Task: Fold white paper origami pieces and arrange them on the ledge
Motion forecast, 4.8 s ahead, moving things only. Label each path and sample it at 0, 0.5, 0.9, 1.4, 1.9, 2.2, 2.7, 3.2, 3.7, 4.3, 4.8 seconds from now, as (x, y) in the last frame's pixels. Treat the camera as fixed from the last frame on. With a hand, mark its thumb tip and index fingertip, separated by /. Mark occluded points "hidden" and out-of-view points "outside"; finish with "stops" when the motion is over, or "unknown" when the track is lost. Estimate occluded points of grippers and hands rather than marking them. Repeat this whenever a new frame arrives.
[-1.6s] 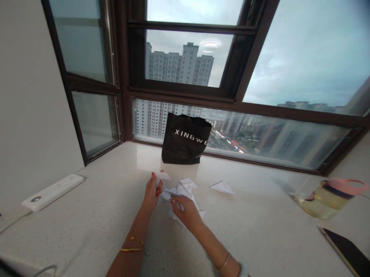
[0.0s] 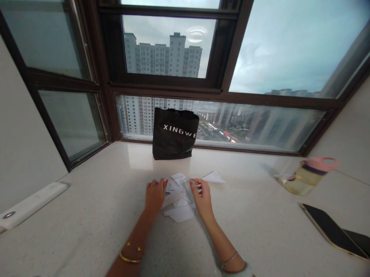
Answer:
white paper boat: (180, 213) (180, 213) (180, 213) (180, 213) (181, 202) (193, 179) (186, 182) (184, 184) (180, 185) (179, 184) (179, 187)
white paper boat: (173, 199) (173, 199) (173, 199) (173, 195) (169, 185) (162, 179) (171, 205) stops
white paper boat: (164, 188) (164, 188) (164, 188) (164, 188) (164, 188) (164, 188) (164, 188) (163, 176) (170, 181) (169, 180) hidden
small folded white paper: (172, 185) (178, 190) (214, 190) (219, 190) stops
right hand: (191, 184)/(191, 181) (182, 188)/(182, 191) (218, 186)/(220, 190) (193, 193)/(194, 193) (185, 200)/(189, 200) (200, 183)/(197, 185) (194, 185)/(192, 187) (191, 187)/(189, 189) (188, 188)/(188, 191) (188, 187)/(189, 191) (186, 190)/(186, 192)

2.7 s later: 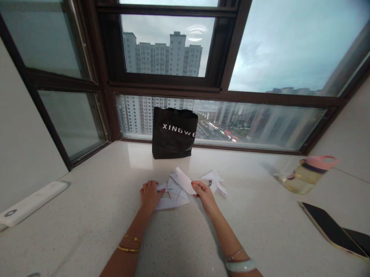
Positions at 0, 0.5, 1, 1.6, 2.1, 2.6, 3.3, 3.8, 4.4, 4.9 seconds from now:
white paper boat: (184, 181) (182, 182) (179, 183) (177, 183) (178, 186) (176, 186) (162, 202) (180, 192) (185, 202) (184, 210)
white paper boat: (169, 203) (169, 203) (169, 203) (169, 203) (169, 203) (169, 203) (169, 203) (169, 203) (169, 203) (190, 226)
white paper boat: (162, 187) (161, 175) (168, 180) (168, 179) hidden hidden hidden hidden hidden hidden
left hand: (162, 189)/(158, 184) (153, 177)/(149, 170) (170, 183)/(166, 176) (176, 187)/(174, 182) (179, 189)/(177, 183) (171, 184)/(167, 172) (155, 180)/(155, 184) (174, 190)/(173, 197) (175, 202)/(176, 210) (178, 215)/(183, 207)
right hand: (193, 184)/(191, 186) (190, 185)/(188, 188) (187, 187)/(187, 190) (186, 186)/(188, 190) (184, 189)/(185, 190) (181, 189)/(179, 190) (166, 202)/(166, 195) (183, 200)/(180, 201) (192, 209)/(191, 210) (186, 208)/(184, 212)

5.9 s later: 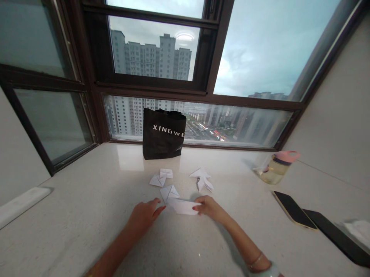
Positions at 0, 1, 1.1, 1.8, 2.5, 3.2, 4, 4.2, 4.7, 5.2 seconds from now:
white paper boat: (183, 206) (208, 197) stops
folded white paper square: (169, 193) (169, 191) (168, 192) (145, 193) (137, 202) (153, 212) (167, 222) hidden hidden hidden
folded white paper square: (166, 173) (166, 173) (166, 173) (152, 183) (137, 194) (152, 205) hidden hidden hidden hidden
folded white paper square: (158, 181) (158, 181) (158, 181) (158, 181) (158, 182) (160, 194) (167, 215) (188, 213) (215, 213) (215, 214)
left hand: (162, 208)/(159, 207) (165, 200)/(170, 195) (162, 198)/(167, 196) (142, 193)/(146, 190) (133, 197)/(136, 195) (149, 207)/(151, 199) (166, 215)/(165, 208) (170, 214)/(168, 204) (172, 203)/(178, 196) (159, 195)/(162, 189)
right hand: (195, 211)/(196, 215) (185, 193)/(183, 190) (181, 191)/(179, 187) (156, 194)/(150, 190) (160, 190)/(160, 187) (165, 192)/(164, 199) (169, 220)/(169, 213) (192, 215)/(193, 202) (224, 214)/(219, 197) (162, 206)/(163, 190)

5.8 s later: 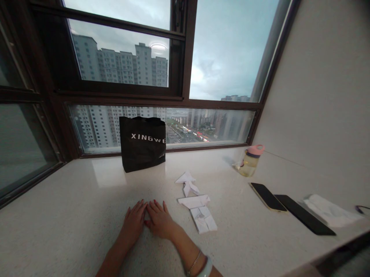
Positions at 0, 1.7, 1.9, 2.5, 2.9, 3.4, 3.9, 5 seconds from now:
white paper triangle: (186, 178) (183, 180) (184, 179) (163, 184) (163, 184) hidden hidden hidden
left hand: (141, 214)/(146, 205) (208, 227)/(210, 215) (174, 218)/(178, 208) (156, 212)/(155, 198) (166, 249)/(161, 216) (150, 207)/(146, 199) (123, 215)/(122, 204) (151, 186)/(151, 181)
right hand: (144, 224)/(145, 206) (183, 183)/(183, 177) (185, 186)/(185, 181) (162, 192)/(161, 192) (172, 239)/(169, 201) (152, 195)/(153, 194) (182, 207)/(185, 193) (154, 189)/(151, 185)

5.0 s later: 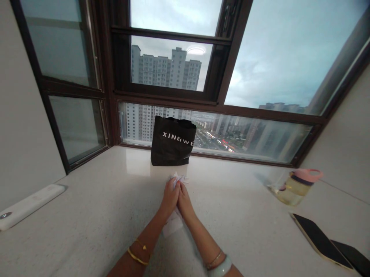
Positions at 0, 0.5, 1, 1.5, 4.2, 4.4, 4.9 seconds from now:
folded white paper square: hidden hidden (176, 188) (191, 187) (147, 195) (149, 195) (142, 195)
left hand: (177, 183)/(176, 178) (170, 226)/(166, 199) (160, 199)/(159, 192) (145, 190)/(145, 180) (139, 210)/(137, 191) (148, 210)/(149, 192) (171, 210)/(173, 201)
right hand: (179, 186)/(176, 182) (180, 182)/(180, 181) (178, 195)/(178, 193) unknown

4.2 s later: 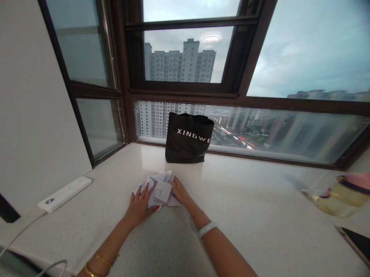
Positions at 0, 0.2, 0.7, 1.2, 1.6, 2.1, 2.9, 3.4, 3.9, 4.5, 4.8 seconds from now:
left hand: (156, 206)/(153, 187) (165, 206)/(165, 190) (187, 209)/(189, 200) (192, 210)/(196, 201) stops
right hand: (174, 180)/(173, 175) (184, 185)/(183, 181) (194, 203)/(193, 193) stops

